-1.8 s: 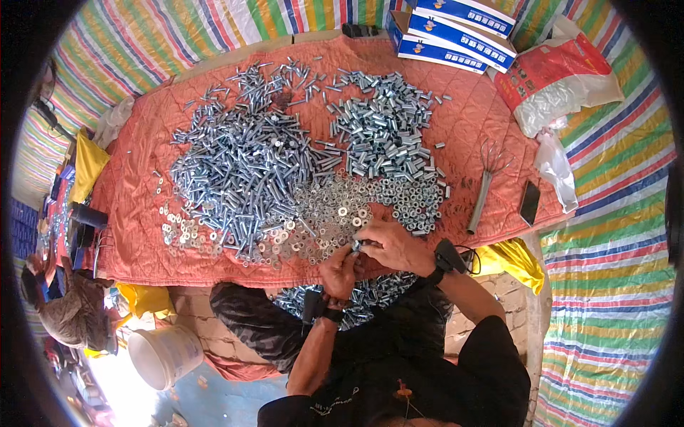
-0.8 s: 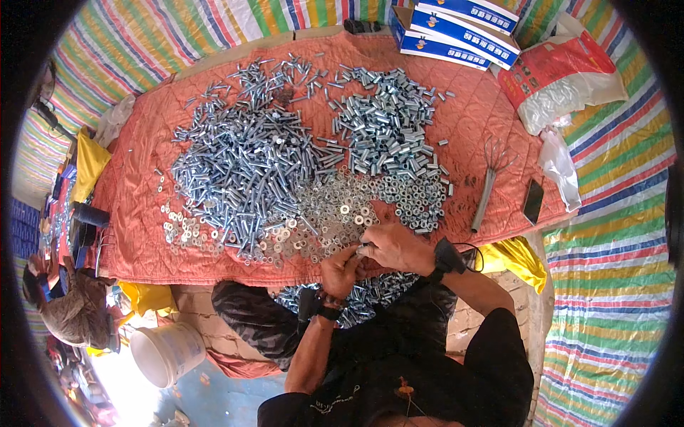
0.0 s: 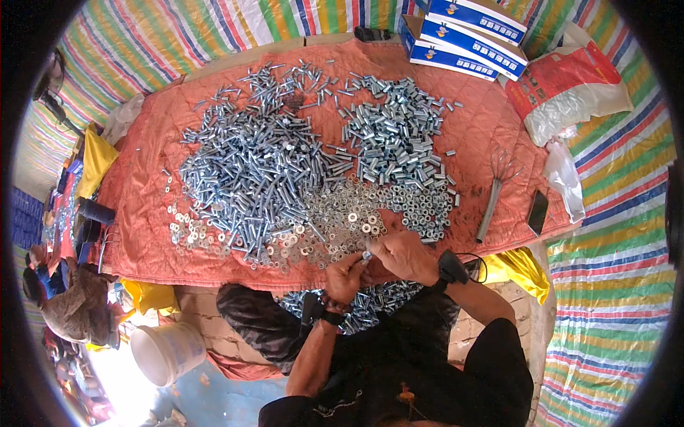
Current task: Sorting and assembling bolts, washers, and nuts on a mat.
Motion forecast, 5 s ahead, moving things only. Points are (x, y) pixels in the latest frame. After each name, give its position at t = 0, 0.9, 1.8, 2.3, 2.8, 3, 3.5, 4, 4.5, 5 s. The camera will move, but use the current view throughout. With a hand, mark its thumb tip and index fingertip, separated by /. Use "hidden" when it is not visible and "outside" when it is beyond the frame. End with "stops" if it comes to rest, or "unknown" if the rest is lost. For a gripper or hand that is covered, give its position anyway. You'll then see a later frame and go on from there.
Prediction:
steel bolt with sleeve and washer: (366, 256) (364, 259) (364, 257) (367, 262) (362, 260) (360, 261) (374, 288) hidden hidden hidden
left hand: (364, 261)/(368, 254) (363, 262)/(368, 257) (362, 263)/(363, 254) (362, 267)/(365, 259) (361, 267)/(364, 258) (359, 267)/(363, 270) (372, 291)/(372, 285) (320, 228)/(309, 235) (316, 220)/(311, 220) (340, 239)/(340, 233)
right hand: (371, 251)/(380, 249) (371, 257)/(362, 250) (369, 258)/(375, 250) (368, 265)/(375, 254) (379, 273)/(377, 249) (373, 272)/(373, 246) (384, 244)/(387, 241) (375, 246)/(378, 242) (385, 239)/(387, 235) (358, 248)/(360, 242)

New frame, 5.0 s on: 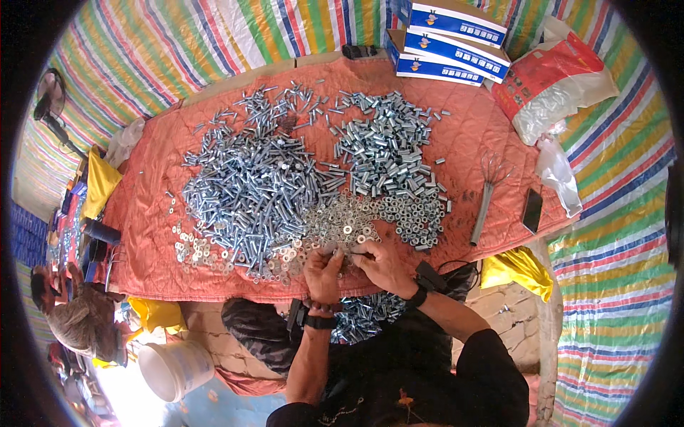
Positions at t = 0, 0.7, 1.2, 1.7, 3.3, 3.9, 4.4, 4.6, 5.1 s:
steel bolt: (338, 252) (377, 262) (366, 260) (367, 258) (368, 255) (367, 255) (364, 258) (363, 259) (362, 264)
left hand: (337, 251)/(336, 246) (375, 268)/(373, 258) (363, 264)/(364, 261) (364, 263)/(364, 257) (365, 263)/(364, 260) (363, 260)/(364, 255) (360, 265)/(364, 250) (359, 264)/(363, 250) (360, 266)/(367, 258)
right hand: (354, 258)/(356, 253) (368, 193)/(378, 194) (369, 194)/(378, 194) (369, 194)/(376, 192) (377, 246)/(379, 235) (374, 255)/(379, 232) (368, 264)/(369, 240) (369, 266)/(367, 241) (374, 266)/(373, 250)

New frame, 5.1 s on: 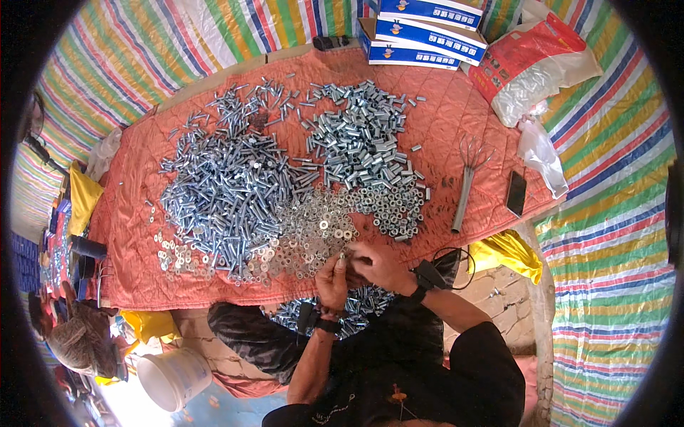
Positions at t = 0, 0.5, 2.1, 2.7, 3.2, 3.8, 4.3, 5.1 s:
steel sleeve: hidden hidden hidden hidden hidden hidden (400, 239) (367, 244)
right hand: (354, 261)/(351, 245) (346, 227)/(350, 222) (364, 244)/(365, 241) (352, 251)/(350, 252) (350, 250)/(346, 250) (348, 253)/(346, 255) (410, 240)/(410, 234) (383, 239)/(388, 233)

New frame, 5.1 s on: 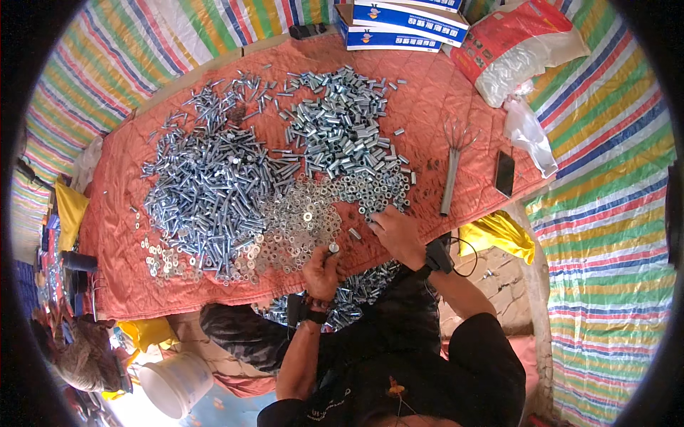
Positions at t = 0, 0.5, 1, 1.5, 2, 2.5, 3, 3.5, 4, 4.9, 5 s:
steel hex nut: hidden (346, 234) (336, 248) (336, 251) (337, 250) hidden hidden hidden hidden hidden hidden
left hand: (336, 254)/(335, 250) (338, 254)/(338, 250) (338, 257)/(338, 250) (337, 257)/(338, 254) (339, 257)/(340, 257) (336, 258)/(339, 252) (340, 259)/(341, 252) (281, 264)/(282, 254) (243, 246)/(242, 237) (343, 248)/(343, 239) (344, 250)/(343, 240)
right hand: (372, 227)/(376, 220) (350, 239)/(353, 233) (341, 250)/(340, 244) (342, 254)/(336, 245) (342, 251)/(350, 243) (354, 247)/(350, 220) (350, 251)/(351, 242) (356, 242)/(360, 231) (357, 231)/(358, 229) (356, 231)/(352, 219) (355, 236)/(350, 224)

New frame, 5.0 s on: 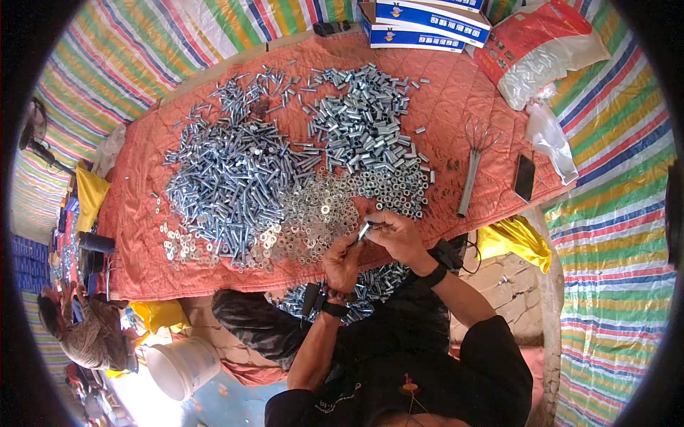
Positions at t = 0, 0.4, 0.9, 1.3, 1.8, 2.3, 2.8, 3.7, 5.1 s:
left hand: (358, 245)/(358, 236) (355, 245)/(348, 225) (359, 252)/(358, 237) (355, 255)/(354, 241) (359, 253)/(358, 244) stops
right hand: (370, 232)/(366, 220) (368, 240)/(365, 231) (369, 242)/(367, 233) (365, 249)/(362, 242) (359, 225)/(358, 218) (362, 227)/(364, 221) (363, 221)/(367, 219) (364, 235)/(365, 236) (387, 210)/(386, 204)

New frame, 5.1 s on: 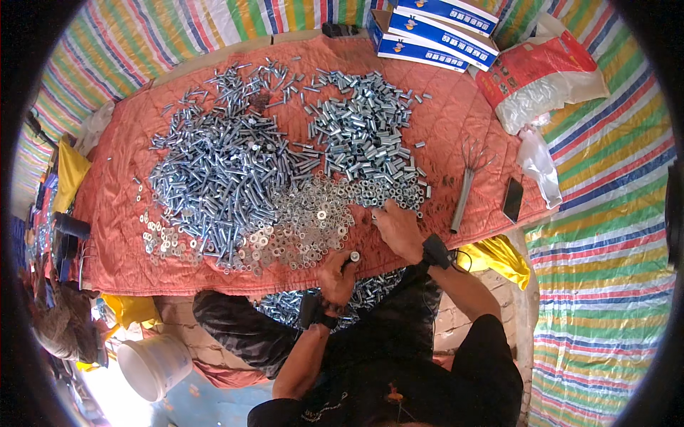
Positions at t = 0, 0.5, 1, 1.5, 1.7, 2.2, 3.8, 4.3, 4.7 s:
steel bolt: (354, 256) (354, 255) (352, 255) (353, 255) (352, 253) (365, 271) hidden hidden hidden
left hand: (352, 262)/(352, 252) (352, 262)/(352, 253) (352, 261)/(351, 252) (351, 262)/(352, 254) (350, 261)/(351, 254) (363, 275)/(362, 268) (321, 237)/(321, 231) (289, 170)/(291, 167) (282, 163)/(283, 161)
right hand: (380, 220)/(380, 214) (366, 246)/(367, 240) (355, 258)/(357, 250) (361, 275)/(364, 249) (367, 270)/(370, 242) (398, 229)/(397, 227) (390, 182)/(400, 151) (345, 163)/(356, 129) (387, 170)/(389, 165)

